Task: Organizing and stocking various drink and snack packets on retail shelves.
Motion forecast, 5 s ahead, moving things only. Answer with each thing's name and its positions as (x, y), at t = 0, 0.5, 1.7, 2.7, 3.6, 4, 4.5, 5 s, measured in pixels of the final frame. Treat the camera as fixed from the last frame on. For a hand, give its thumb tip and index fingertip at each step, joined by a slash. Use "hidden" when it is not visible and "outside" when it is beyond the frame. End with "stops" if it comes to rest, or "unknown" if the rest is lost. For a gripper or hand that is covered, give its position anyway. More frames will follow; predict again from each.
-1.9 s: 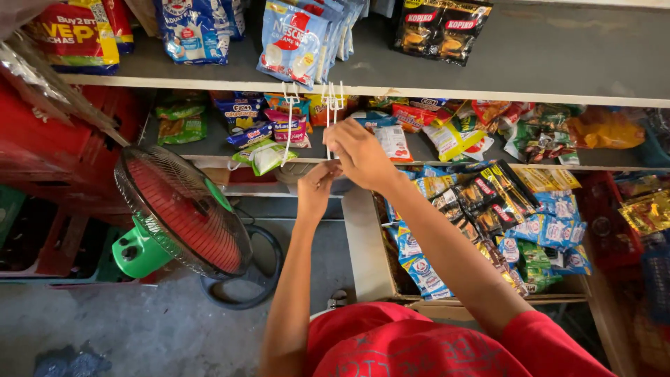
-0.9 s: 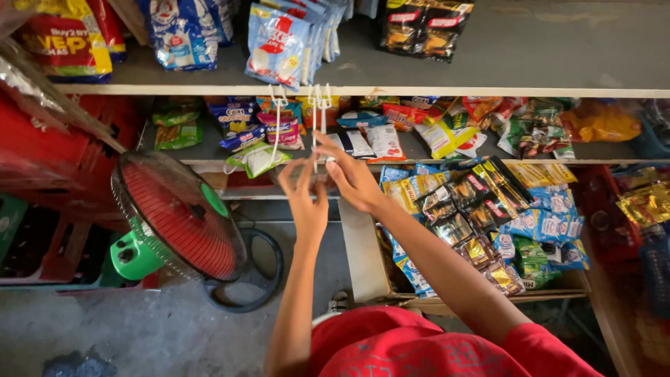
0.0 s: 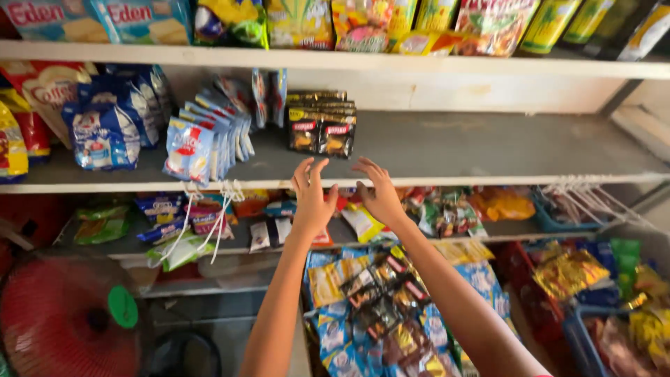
black Kopiko coffee sachet strip: (321, 126) (321, 124) (326, 134) (328, 146) (407, 230) (426, 252) (424, 239) (385, 249)
left hand: (334, 186)/(325, 160) (330, 168)/(296, 143) (303, 141)/(274, 120) (299, 149)/(282, 131) (357, 225)/(358, 219) (340, 246)/(342, 242) (337, 220)/(339, 212) (390, 314)/(366, 262)
right hand: (359, 185)/(353, 166) (333, 155)/(371, 116) (355, 97)/(331, 108) (342, 173)/(347, 152) (448, 234)/(450, 224) (500, 240)/(499, 238) (500, 238)/(504, 228) (401, 297)/(398, 250)

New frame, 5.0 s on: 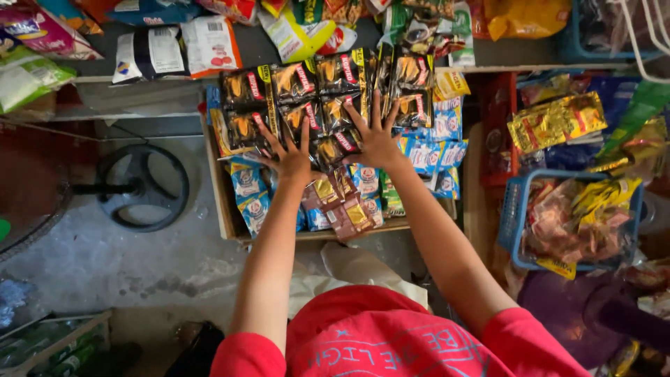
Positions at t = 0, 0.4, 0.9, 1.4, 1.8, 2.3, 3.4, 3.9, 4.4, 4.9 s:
black Kopiko coffee sachet strip: (327, 103) (327, 92) (327, 93) (305, 65) stops
light blue Nescafe sachet strip: outside outside outside outside outside outside (299, 97) (370, 90) (346, 108) (349, 101)
left hand: (328, 180)/(305, 118) (330, 172)/(306, 108) (310, 156)/(307, 118) outside (2, 8)/outside outside (275, 113)/(273, 91) (202, 120)/(194, 111) (353, 145)/(315, 83) (346, 166)/(326, 102)
right hand: (344, 164)/(346, 105) (342, 153)/(348, 97) (346, 130)/(363, 93) (48, 76)/outside outside outside (376, 127)/(365, 98) (546, 80)/(555, 95) (364, 135)/(361, 85) (349, 153)/(350, 81)

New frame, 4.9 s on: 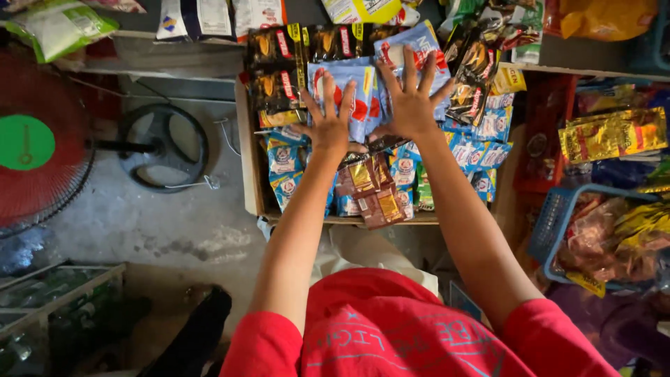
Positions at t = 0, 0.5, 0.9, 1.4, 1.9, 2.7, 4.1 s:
light blue Nescafe sachet strip: (377, 84) (378, 80) (380, 72) (399, 103) stops
left hand: (365, 152)/(353, 82) (365, 148)/(353, 75) (356, 144)/(348, 74) (232, 52)/outside outside outside outside
right hand: (370, 139)/(380, 62) (371, 135)/(379, 59) (375, 126)/(388, 52) (245, 45)/outside outside outside (447, 34)/(404, 12)

